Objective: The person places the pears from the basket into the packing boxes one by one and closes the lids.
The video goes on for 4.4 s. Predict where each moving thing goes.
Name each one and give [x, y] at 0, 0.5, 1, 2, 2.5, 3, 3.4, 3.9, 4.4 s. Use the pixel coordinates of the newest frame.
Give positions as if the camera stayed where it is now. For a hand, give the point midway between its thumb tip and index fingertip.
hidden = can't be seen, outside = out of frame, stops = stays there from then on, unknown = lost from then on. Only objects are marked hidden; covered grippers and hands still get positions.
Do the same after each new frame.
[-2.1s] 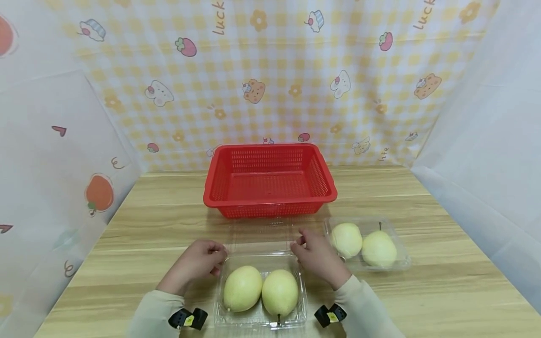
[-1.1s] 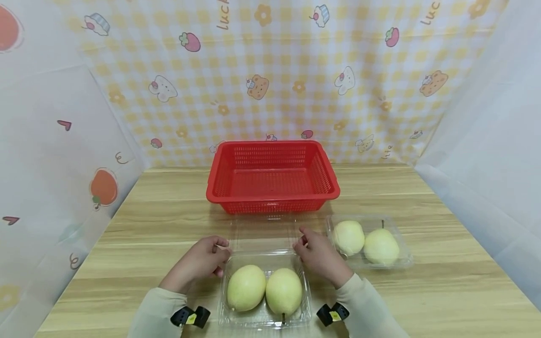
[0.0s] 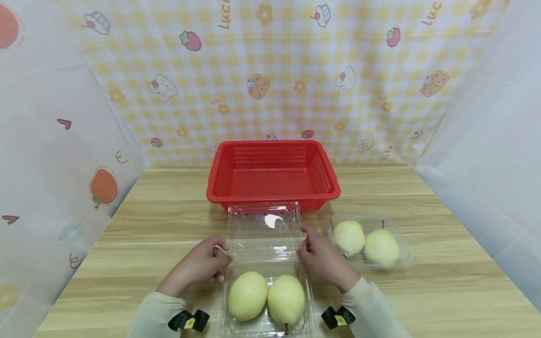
clear plastic clamshell box with two pears: [266, 276] [267, 277] [268, 278] [268, 270] [266, 268] [267, 272] [268, 269] [267, 269] [265, 265]
left hand: [226, 257] [227, 260] [227, 261] [226, 252] [223, 249] [219, 250] [221, 247] [228, 249] [224, 244]

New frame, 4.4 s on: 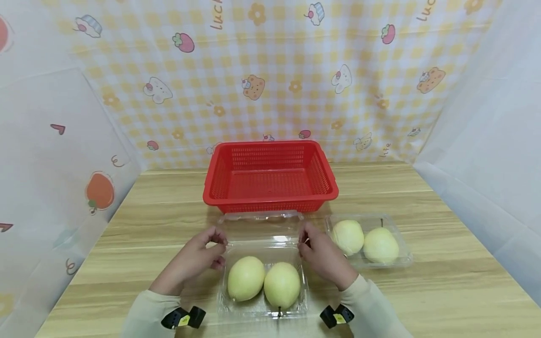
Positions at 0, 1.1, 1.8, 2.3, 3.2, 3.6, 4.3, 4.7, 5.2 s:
clear plastic clamshell box with two pears: [263, 267] [261, 257] [262, 254] [261, 251] [260, 247] stops
left hand: [221, 247] [218, 226] [219, 233] [224, 230] [224, 242] stops
right hand: [297, 246] [296, 226] [297, 221] [293, 231] [290, 237] stops

